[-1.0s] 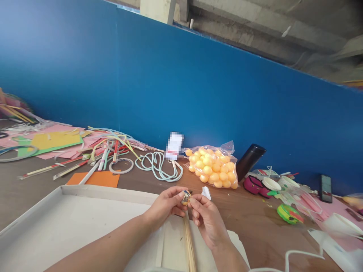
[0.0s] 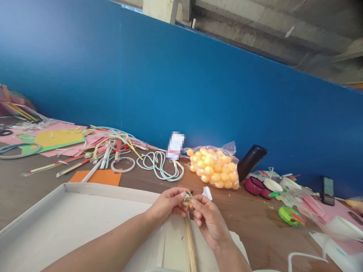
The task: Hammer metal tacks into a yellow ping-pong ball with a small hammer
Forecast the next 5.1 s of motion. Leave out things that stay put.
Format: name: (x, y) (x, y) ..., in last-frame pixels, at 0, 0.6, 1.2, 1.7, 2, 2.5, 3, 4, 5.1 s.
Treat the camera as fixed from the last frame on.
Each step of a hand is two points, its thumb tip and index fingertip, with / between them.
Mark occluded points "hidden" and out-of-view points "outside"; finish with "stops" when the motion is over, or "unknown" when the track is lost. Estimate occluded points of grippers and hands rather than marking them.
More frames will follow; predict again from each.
yellow ping-pong ball studded with tacks: (187, 199) (187, 199) (187, 199) (188, 199) (187, 200) (185, 193) (182, 193) (176, 182) (176, 183)
small wooden-handled hammer: (189, 232) (189, 232) (189, 232) (189, 232) (189, 232) (189, 232) (188, 214) (200, 201) (199, 202)
left hand: (186, 193)/(191, 192) (186, 193)/(191, 193) (186, 193)/(190, 193) (187, 194)/(190, 193) (188, 195)/(190, 193) (182, 187)/(187, 188) (185, 190)/(185, 188) (175, 180)/(175, 178) (175, 181)/(174, 177)
right hand: (194, 199)/(193, 201) (194, 199)/(194, 201) (194, 199)/(194, 202) (193, 199)/(193, 204) (192, 200)/(193, 204) (194, 200)/(195, 208) (188, 220)/(186, 211) (198, 208)/(200, 188) (197, 211)/(199, 189)

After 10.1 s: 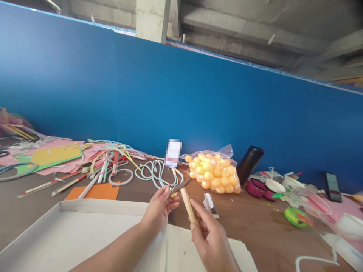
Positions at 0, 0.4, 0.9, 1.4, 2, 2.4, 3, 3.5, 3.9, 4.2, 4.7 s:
yellow ping-pong ball studded with tacks: (173, 192) (173, 192) (174, 191) (174, 192) (174, 192) (173, 192) (176, 193) (180, 197) (179, 197) (178, 196) (175, 198)
small wooden-handled hammer: (192, 215) (193, 215) (195, 213) (193, 215) (197, 215) (193, 222) (190, 228) (191, 230) (191, 231) (191, 238) (191, 238)
left hand: (171, 189)/(172, 186) (170, 189)/(171, 186) (170, 188)/(171, 189) (171, 187)/(170, 190) (171, 187)/(172, 190) (172, 188)/(172, 191) (174, 190)/(175, 189) (183, 202)/(181, 190) (181, 202)/(178, 188) (179, 200)/(177, 189) (176, 203)/(174, 191)
right hand: (194, 222)/(192, 200) (195, 222)/(193, 200) (197, 220)/(196, 199) (196, 224)/(193, 200) (199, 219)/(195, 199) (196, 225)/(190, 210) (196, 221)/(189, 211) (195, 223)/(188, 214) (195, 221)/(188, 212) (224, 200)/(219, 194) (213, 207)/(214, 203)

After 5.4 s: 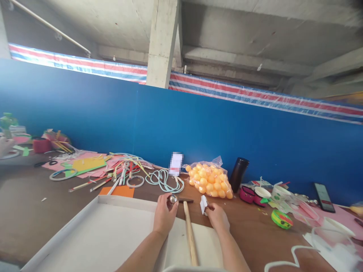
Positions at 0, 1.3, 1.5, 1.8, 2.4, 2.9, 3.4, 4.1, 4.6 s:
yellow ping-pong ball studded with tacks: (173, 199) (174, 199) (174, 199) (174, 199) (179, 194) (180, 189) (182, 190) (187, 196) (187, 196)
left hand: (175, 201)/(173, 194) (175, 201)/(173, 195) (175, 201)/(173, 195) (175, 201)/(173, 196) (181, 196)/(178, 190) (178, 188)/(180, 183) (178, 189)/(181, 189) (184, 193)/(187, 194) (185, 194)/(188, 195)

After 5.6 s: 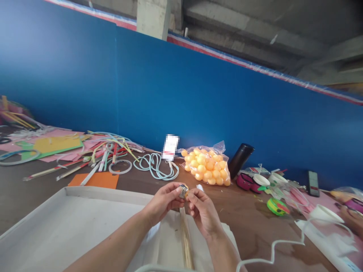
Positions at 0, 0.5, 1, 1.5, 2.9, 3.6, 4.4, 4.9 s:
yellow ping-pong ball studded with tacks: (184, 191) (185, 192) (185, 192) (185, 193) (185, 194) (185, 194) (170, 178) (168, 175)
small wooden-handled hammer: (185, 228) (185, 228) (185, 228) (185, 228) (185, 228) (185, 228) (182, 211) (193, 207)
left hand: (181, 188)/(186, 187) (181, 189)/(187, 186) (182, 190)/(187, 186) (182, 191)/(187, 187) (183, 192)/(188, 188) (183, 192)/(189, 188) (168, 175)/(172, 173) (168, 175)/(170, 172)
right hand: (189, 193)/(190, 197) (190, 194)/(192, 198) (192, 194)/(193, 199) (192, 194)/(193, 199) (190, 195)/(191, 196) (191, 195)/(192, 193) (180, 211)/(182, 203) (187, 199)/(187, 200)

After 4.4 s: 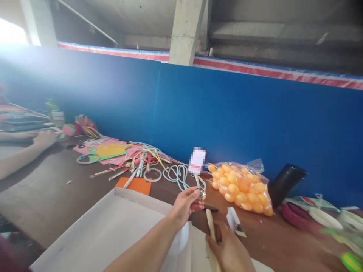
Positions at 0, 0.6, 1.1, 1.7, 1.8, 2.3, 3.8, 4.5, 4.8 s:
small wooden-handled hammer: (213, 236) (229, 233) (227, 232) (224, 232) (227, 232) (224, 232) stops
left hand: (200, 191)/(202, 189) (199, 191)/(200, 187) (199, 191)/(199, 188) (199, 190)/(198, 188) (199, 190)/(197, 187) (199, 190)/(198, 188) (199, 190)/(197, 188) stops
right hand: (212, 235)/(212, 226) (221, 222)/(220, 223) (221, 223)/(220, 208) (218, 227)/(216, 208) (219, 226)/(215, 209) (217, 225)/(214, 211) (215, 225)/(212, 216) (215, 226)/(212, 213) (214, 225)/(212, 212)

